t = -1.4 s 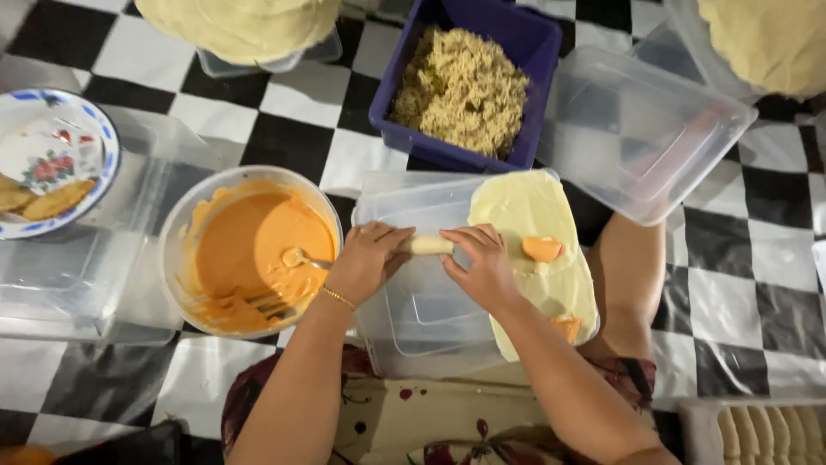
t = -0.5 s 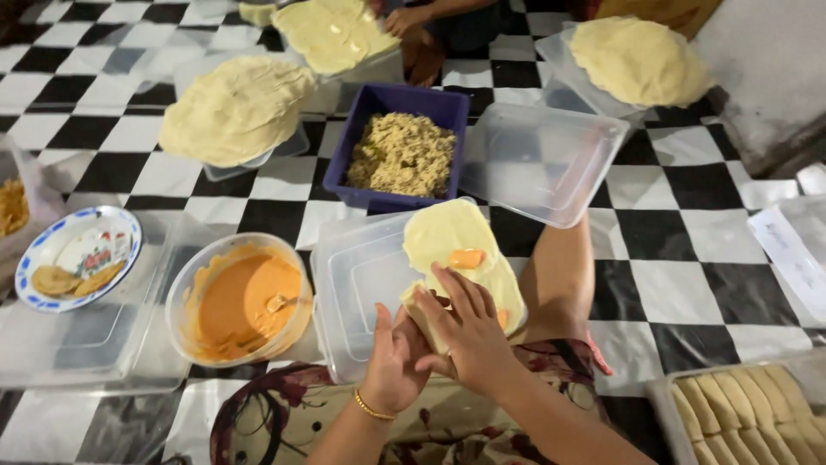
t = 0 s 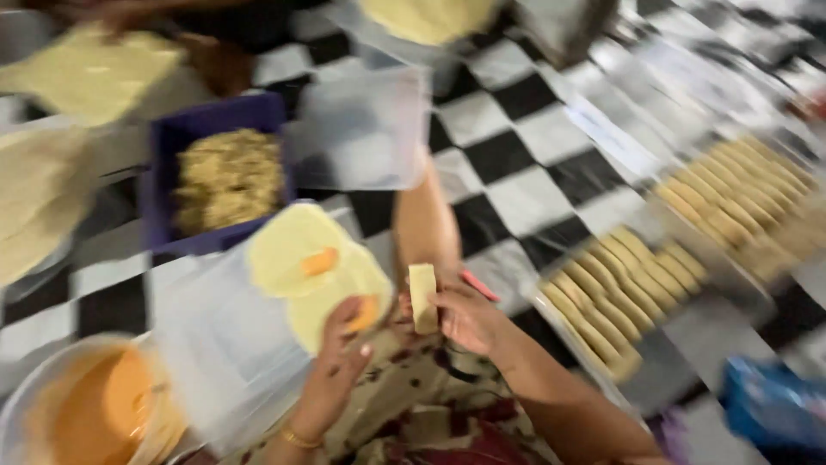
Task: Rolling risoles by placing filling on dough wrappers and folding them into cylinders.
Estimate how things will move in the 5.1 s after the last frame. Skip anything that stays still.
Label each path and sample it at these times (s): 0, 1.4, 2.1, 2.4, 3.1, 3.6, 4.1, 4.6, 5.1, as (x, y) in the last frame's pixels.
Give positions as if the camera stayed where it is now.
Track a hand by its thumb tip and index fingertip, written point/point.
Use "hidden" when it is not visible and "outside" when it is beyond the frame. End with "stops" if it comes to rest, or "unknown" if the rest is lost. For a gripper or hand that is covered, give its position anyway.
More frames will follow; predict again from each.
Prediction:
risole wrapper with orange filling: (297, 251) (297, 251) (297, 251) (314, 247) (313, 245) (309, 245) (311, 240) stops
left hand: (359, 348)/(354, 305) (289, 387)/(289, 370) (324, 367)/(312, 351) (345, 303)/(336, 298) (343, 289)/(332, 288) (351, 291)/(333, 287) (338, 275)/(330, 274) (329, 256)/(327, 255) (312, 292)/(305, 289)
right hand: (435, 299)/(415, 285) (631, 266)/(649, 257) (374, 271)/(376, 269) (361, 258)/(360, 258) (357, 268)/(362, 266) (351, 257)/(348, 257) (350, 246)/(346, 244) (349, 232)/(341, 234) (354, 244)/(328, 240)

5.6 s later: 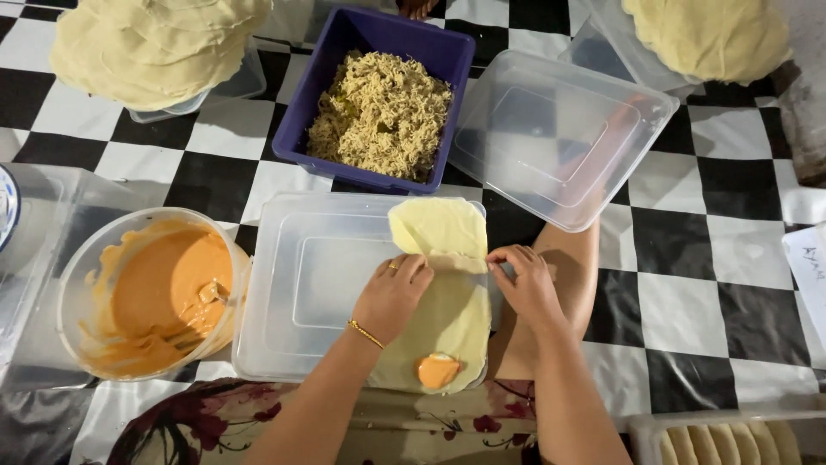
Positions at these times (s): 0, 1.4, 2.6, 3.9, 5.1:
risole wrapper with orange filling: (441, 238) (432, 238) (434, 224) (441, 215) (468, 358)
left hand: (426, 275)/(427, 276) (413, 267)/(411, 259) (426, 253)/(417, 235) (422, 220)/(415, 211) (427, 294)/(463, 296)
right hand: (491, 267)/(489, 260) (449, 257)/(450, 254) (451, 249)/(452, 231) (467, 219)/(464, 212) (440, 405)/(460, 315)

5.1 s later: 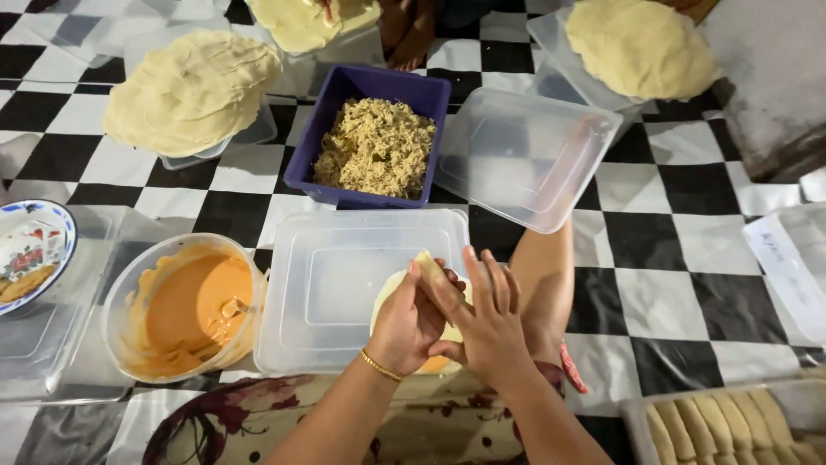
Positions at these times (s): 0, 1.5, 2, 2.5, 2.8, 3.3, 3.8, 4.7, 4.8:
risole wrapper with orange filling: (435, 282) outside outside outside stops
risole wrapper with orange filling: (391, 304) (391, 304) (391, 304) (413, 315) (417, 306) (417, 298) (417, 298) (429, 297) (428, 296)
left hand: (412, 265)/(442, 266) (353, 364)/(351, 349) (398, 369)/(397, 349) (407, 363)/(399, 361) (404, 343)/(397, 342) (401, 328)/(395, 326) (382, 346)/(378, 343) (459, 371)/(451, 328) (461, 367)/(449, 325)
right hand: (425, 354)/(438, 277) outside (758, 419)/(799, 419) (447, 362)/(451, 360) (454, 342)/(455, 340) (428, 343)/(416, 335) (428, 340)/(405, 333) (472, 323)/(470, 322) (462, 323)/(461, 322)

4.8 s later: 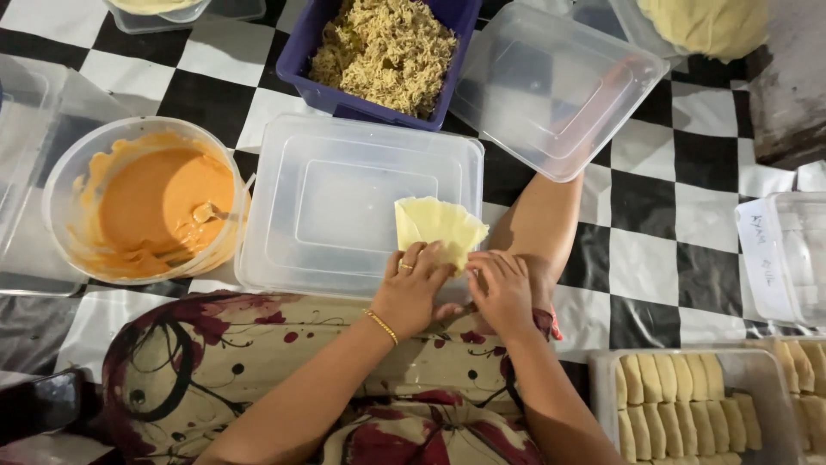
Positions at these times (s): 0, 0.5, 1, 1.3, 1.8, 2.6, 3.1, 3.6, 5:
risole wrapper with orange filling: (439, 236) (423, 238) (421, 238) (421, 236) (424, 239) (421, 235) (421, 235) (424, 230) (429, 196)
left hand: (458, 311)/(451, 268) (415, 262)/(411, 248) (440, 310)/(442, 270) (440, 311)/(444, 270) (425, 299)/(421, 254) (425, 292)/(438, 263) (427, 297)/(427, 259) (423, 289)/(419, 263) (410, 209)/(409, 193)
right hand: (468, 269)/(468, 267) (438, 279)/(437, 275) (446, 232)/(440, 222) (443, 230)/(441, 225) (444, 253)/(442, 241) (438, 227)/(435, 223) (435, 225)/(430, 219) (431, 272)/(433, 257) (448, 205)/(446, 193)

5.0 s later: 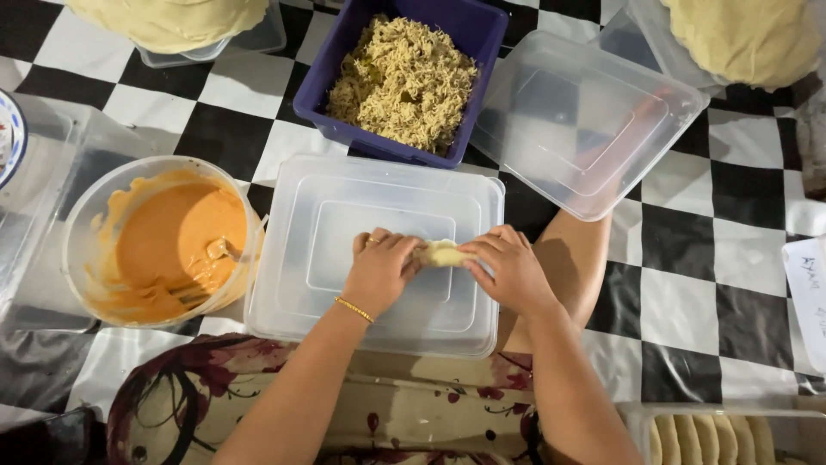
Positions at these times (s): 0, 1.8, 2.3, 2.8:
risole wrapper with orange filling: (443, 254) (593, 427) outside outside
left hand: (423, 264)/(422, 245) (397, 378)/(419, 344) (303, 304)/(304, 321) (331, 342)/(347, 335)
right hand: (463, 263)/(462, 249) (601, 449)/(599, 392) outside outside

